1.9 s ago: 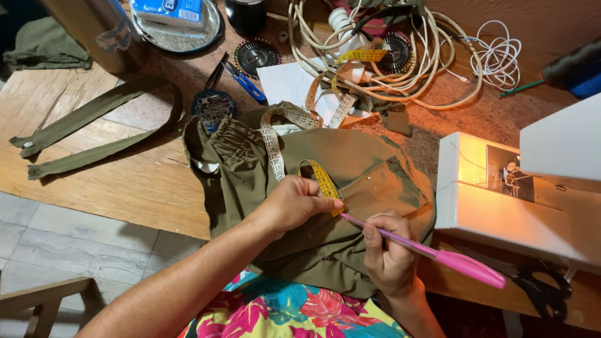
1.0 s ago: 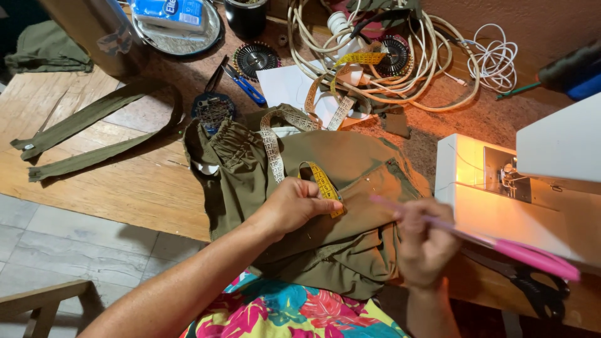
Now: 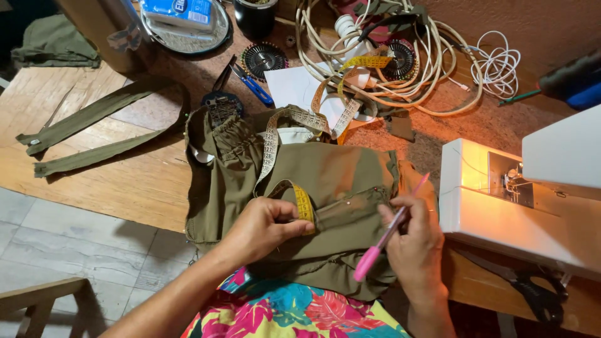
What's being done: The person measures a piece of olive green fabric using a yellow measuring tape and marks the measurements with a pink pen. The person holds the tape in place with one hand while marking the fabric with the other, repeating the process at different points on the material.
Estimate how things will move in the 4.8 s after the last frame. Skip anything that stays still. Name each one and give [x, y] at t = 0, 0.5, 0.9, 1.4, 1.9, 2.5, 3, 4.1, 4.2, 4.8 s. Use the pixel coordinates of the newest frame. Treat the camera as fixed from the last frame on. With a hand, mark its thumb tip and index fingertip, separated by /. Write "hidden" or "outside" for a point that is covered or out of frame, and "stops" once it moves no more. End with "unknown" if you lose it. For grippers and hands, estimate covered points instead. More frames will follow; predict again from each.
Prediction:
pink pen: [392, 227] [341, 205] [352, 198] [380, 193] [376, 194] [375, 196] [413, 194] [419, 248] [417, 248] [412, 250]
left hand: [309, 232]/[301, 234] [317, 229]/[312, 227] [321, 227]/[310, 227] [325, 235]/[326, 217] [334, 227]/[324, 222] [337, 220]/[324, 221] [335, 216]/[322, 221] [339, 210]/[317, 213] stops
right hand: [382, 209]/[396, 205] [315, 204]/[317, 181] [318, 202]/[325, 185] [336, 195]/[347, 175] [336, 193]/[346, 173] [336, 194]/[346, 176] [367, 174]/[368, 160] [360, 231]/[359, 225] [359, 231]/[359, 225] [354, 231]/[356, 227]

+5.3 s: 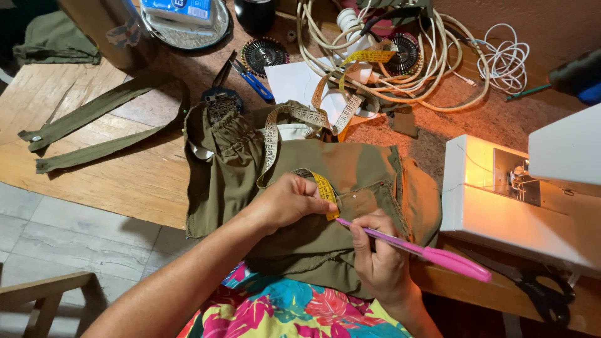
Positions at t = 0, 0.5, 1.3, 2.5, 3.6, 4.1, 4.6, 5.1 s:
pink pen: [413, 248] [414, 247] [407, 216] [391, 186] [389, 186] [388, 186] [389, 187] [476, 226]
yellow and white measuring tape: [270, 142] [270, 142] [271, 142] [281, 138] stops
left hand: [339, 207]/[319, 212] [339, 207]/[317, 211] [336, 211]/[323, 214] [353, 213]/[347, 205] [353, 206]/[346, 207] [355, 216]/[350, 206] [354, 207]/[343, 208] [360, 202]/[328, 195]
right hand: [355, 228]/[358, 225] [356, 228]/[358, 223] [374, 184]/[371, 175] [356, 179]/[358, 164] [354, 177]/[357, 160] [354, 177]/[356, 161] [356, 176]/[358, 161] [406, 210]/[393, 199]

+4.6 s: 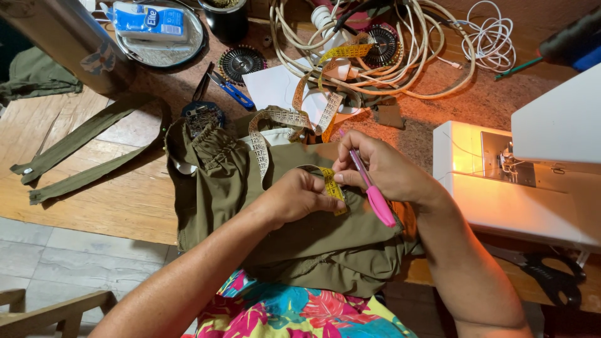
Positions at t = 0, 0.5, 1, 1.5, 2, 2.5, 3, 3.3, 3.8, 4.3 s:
pink pen: [369, 185] [453, 219] [427, 245] [422, 241] [422, 241] [423, 242] [424, 239] [450, 232] [344, 191] [382, 182]
left hand: [339, 208]/[329, 209] [344, 202]/[310, 198] [345, 202]/[309, 199] [345, 203]/[311, 200] [345, 203]/[309, 198] [345, 203]/[306, 197] [345, 203]/[308, 199] [343, 204]/[307, 198] [343, 207]/[328, 211] [356, 212]/[349, 205]
right hand: [335, 177]/[337, 161] [382, 208]/[370, 197] [364, 227]/[363, 217] [362, 225]/[362, 214] [362, 223]/[362, 214] [363, 223]/[362, 215] [364, 223]/[364, 212] [378, 218]/[377, 209] [330, 185]/[335, 165] [356, 175]/[362, 154]

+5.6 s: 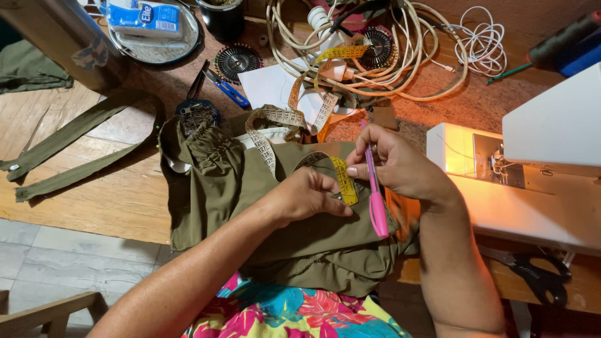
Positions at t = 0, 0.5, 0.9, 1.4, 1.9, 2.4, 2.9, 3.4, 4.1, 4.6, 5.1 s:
pink pen: [373, 180] [373, 180] [371, 179] [463, 235] [448, 242] [433, 240] [431, 240] [430, 238] [424, 202] [391, 173] [414, 170]
left hand: [353, 211]/[345, 206] [353, 206]/[342, 208] [356, 202]/[343, 209] [357, 199]/[331, 202] [356, 197]/[329, 200] [354, 197]/[327, 201] [354, 197]/[325, 200] [354, 198]/[325, 200] [354, 201]/[340, 206] [359, 203]/[352, 203] [364, 200]/[357, 198]
right hand: [346, 173]/[355, 154] [346, 174]/[353, 155] [346, 172]/[353, 155] [397, 198]/[389, 186] [379, 219]/[379, 211] [368, 217]/[368, 209] [365, 217]/[366, 209] [366, 217]/[367, 209] [388, 166]/[379, 153] [344, 173]/[346, 159] [363, 172]/[364, 156]

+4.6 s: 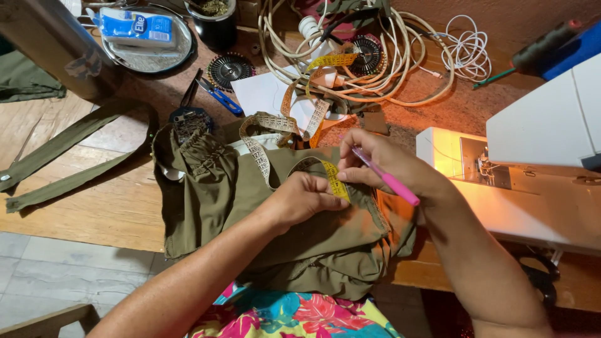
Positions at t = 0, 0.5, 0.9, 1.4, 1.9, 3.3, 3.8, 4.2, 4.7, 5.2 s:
pink pen: [382, 175] [403, 172] [406, 171] [403, 168] [403, 166] [484, 205] [455, 233] [445, 233] stops
left hand: [351, 205]/[345, 205] [356, 202]/[350, 200] [360, 197]/[350, 198] [353, 206]/[349, 198] [361, 198]/[351, 198] [358, 194]/[346, 197] [367, 191]/[329, 190] stops
right hand: [337, 176]/[338, 162] [355, 174]/[356, 159] [355, 174]/[357, 158] [355, 170]/[356, 156] [357, 167]/[356, 152] [440, 161]/[408, 143] [389, 210]/[389, 203] [383, 210]/[384, 202] [382, 210]/[381, 203] [379, 212]/[379, 204]

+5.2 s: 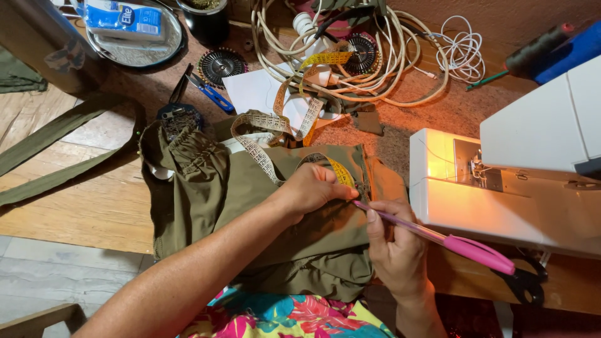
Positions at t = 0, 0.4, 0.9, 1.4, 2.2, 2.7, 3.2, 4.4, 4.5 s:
pink pen: [435, 237] [438, 233] [478, 247] [465, 221] [398, 233] [388, 177] [404, 172] [396, 178] [397, 178]
yellow and white measuring tape: [254, 148] [254, 148] [254, 148] [255, 148] [255, 148] [256, 149] [268, 148] stops
left hand: [361, 192]/[323, 192] [361, 191]/[324, 193] [360, 193]/[321, 189] [360, 191]/[326, 193] [361, 193]/[323, 192] [362, 201]/[357, 198] [366, 199]/[364, 191] stops
right hand: [374, 215]/[373, 206] [377, 213]/[376, 205] [408, 209]/[408, 200] [391, 206]/[388, 202] [385, 192]/[381, 184] [356, 170]/[361, 151] [368, 168]/[375, 148] [368, 181]/[373, 151] [366, 182]/[372, 152]

